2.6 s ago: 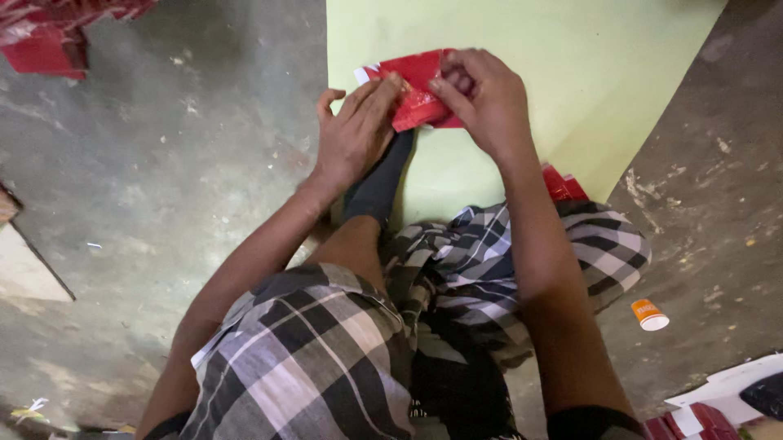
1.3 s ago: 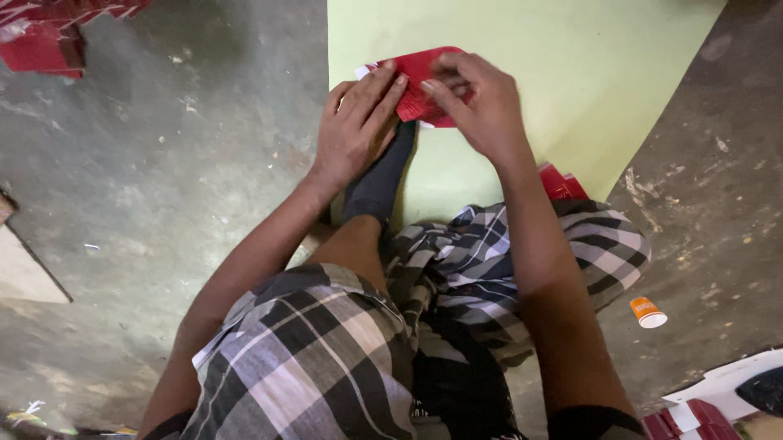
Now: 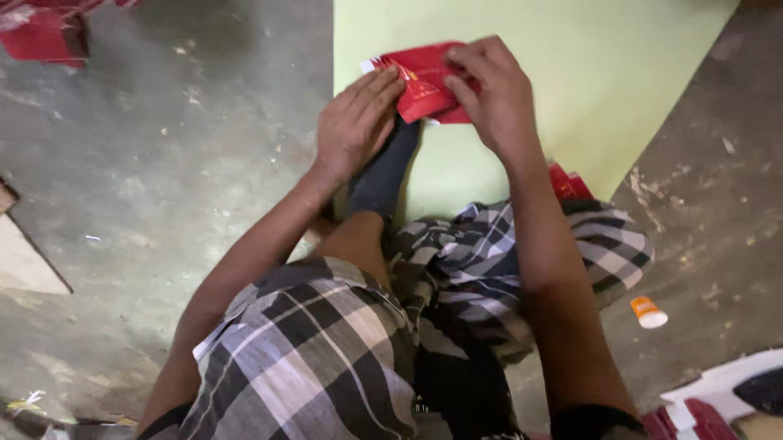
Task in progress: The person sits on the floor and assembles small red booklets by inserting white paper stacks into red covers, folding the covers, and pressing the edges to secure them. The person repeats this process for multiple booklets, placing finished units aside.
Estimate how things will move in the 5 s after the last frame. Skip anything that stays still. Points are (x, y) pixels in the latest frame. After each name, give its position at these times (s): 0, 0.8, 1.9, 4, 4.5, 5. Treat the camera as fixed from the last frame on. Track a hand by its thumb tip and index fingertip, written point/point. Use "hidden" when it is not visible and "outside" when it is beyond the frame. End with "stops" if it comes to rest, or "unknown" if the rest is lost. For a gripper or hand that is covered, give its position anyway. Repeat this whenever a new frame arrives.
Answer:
stack of red paper covers with white tabs: (423, 82) (418, 76) (418, 64) (480, 74) (490, 72) (494, 84)
left hand: (392, 108)/(399, 78) (396, 105)/(398, 78) (394, 98)/(387, 51) unknown
right hand: (453, 79)/(455, 54) (437, 75)/(452, 51) (424, 81)/(437, 51) (492, 109)/(502, 111) (485, 109)/(497, 106) (478, 83)/(489, 52)

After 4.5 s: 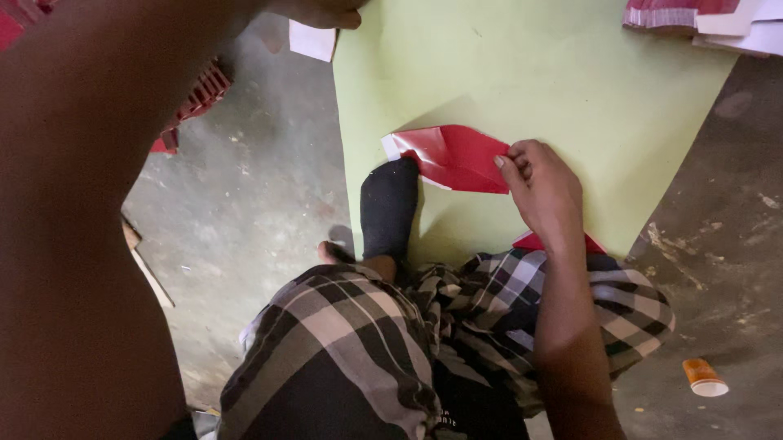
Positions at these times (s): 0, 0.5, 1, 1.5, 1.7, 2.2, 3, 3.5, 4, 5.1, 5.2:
stack of red paper covers with white tabs: (453, 158) (433, 183) (424, 194) (424, 194) (424, 194) (424, 194) hidden hidden (417, 167) (476, 147) (475, 142)
stack of red and white paper covers: hidden (378, 56) (454, 142) (460, 141) (471, 120) (473, 147) (475, 142) (470, 143) (405, 91) (448, 131) (445, 124)
right hand: (497, 161)/(512, 156) (482, 142)/(494, 112) (461, 144)/(448, 146) (465, 140)/(453, 140) (462, 149)/(461, 147) (468, 155)/(474, 150) (455, 160)/(461, 159) (452, 161)/(461, 152) (472, 147)/(477, 137) (499, 138)/(495, 130) (497, 140)/(492, 130)

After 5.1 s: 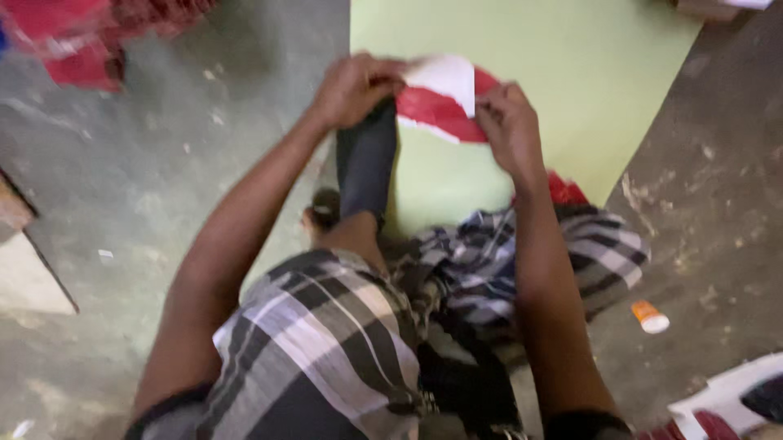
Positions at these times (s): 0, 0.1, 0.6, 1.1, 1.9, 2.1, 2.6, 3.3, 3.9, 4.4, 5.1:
stack of red paper covers with white tabs: (482, 98) (483, 93) (452, 125) stops
left hand: (406, 85)/(408, 57) (403, 87)/(415, 47) (401, 138)/(412, 94) (412, 144)/(415, 93) (406, 147)/(411, 93) (408, 148)/(410, 92) (411, 152)/(411, 92) (411, 148)/(408, 90) (410, 146)/(407, 92) (406, 149)/(406, 92) (412, 145)/(408, 96)
right hand: (478, 109)/(475, 100) (476, 111)/(473, 100) (478, 85)/(471, 82) (466, 92)/(475, 75) (454, 93)/(464, 78) (457, 94)/(469, 82) (451, 88)/(462, 70) (448, 87)/(452, 75) (444, 93)/(460, 68) (450, 83)/(457, 71) (447, 82)/(455, 61)

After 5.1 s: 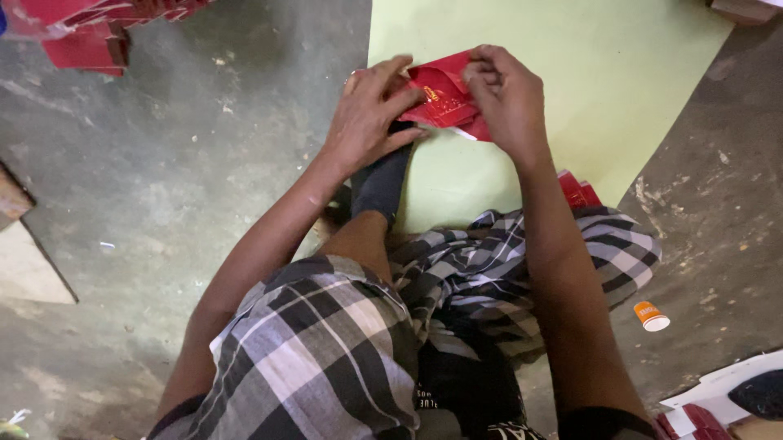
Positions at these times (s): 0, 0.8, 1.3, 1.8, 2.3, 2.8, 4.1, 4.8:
left hand: (424, 140)/(421, 90) (417, 142)/(414, 88) (415, 139)/(413, 81) (412, 143)/(412, 86) (414, 138)/(412, 88) (411, 142)/(408, 85) (411, 138)/(409, 84) (403, 130)/(412, 87)
right hand: (463, 76)/(471, 55) (463, 72)/(468, 59) (453, 80)/(462, 63) (454, 78)/(461, 65) (455, 79)/(461, 55) (453, 75)/(465, 54) (447, 77)/(458, 55) (440, 76)/(452, 52)

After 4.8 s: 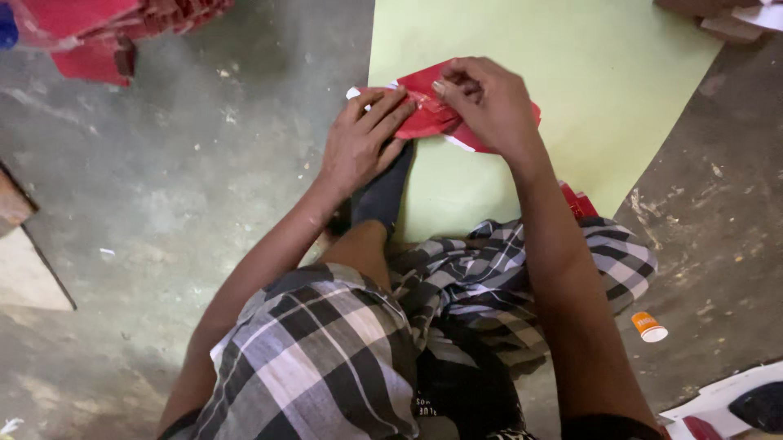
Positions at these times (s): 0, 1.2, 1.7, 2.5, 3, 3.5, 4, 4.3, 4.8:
left hand: (403, 141)/(411, 99) (398, 131)/(408, 98) (393, 131)/(409, 94) (392, 134)/(409, 94) (392, 135)/(406, 97) (394, 136)/(406, 101) (393, 136)/(407, 112) stops
right hand: (440, 89)/(451, 65) (449, 87)/(458, 77) (444, 84)/(455, 68) (438, 90)/(454, 66) (432, 86)/(443, 65) (438, 87)/(444, 63) (451, 76)/(454, 68) (438, 90)/(448, 71) (431, 88)/(444, 67)

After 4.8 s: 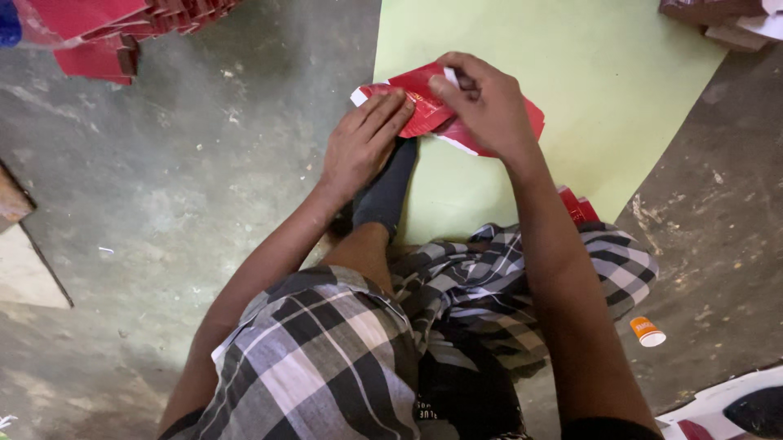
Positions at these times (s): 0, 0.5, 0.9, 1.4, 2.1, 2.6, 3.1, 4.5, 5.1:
stack of red and white paper covers: (421, 100) (420, 99) (414, 99) stops
left hand: (392, 132)/(409, 100) (388, 128)/(406, 96) (387, 134)/(402, 97) (386, 131)/(399, 95) (383, 134)/(394, 95) (383, 131)/(395, 95) (387, 130)/(397, 98) (382, 129)/(389, 99) (382, 128)/(385, 100)
right hand: (435, 91)/(447, 70) (437, 89)/(445, 73) (433, 91)/(448, 71) (427, 89)/(441, 70) (417, 100)/(431, 90) (426, 89)/(440, 65) (427, 90)/(437, 72) (415, 93)/(424, 66) (419, 88)/(430, 68)

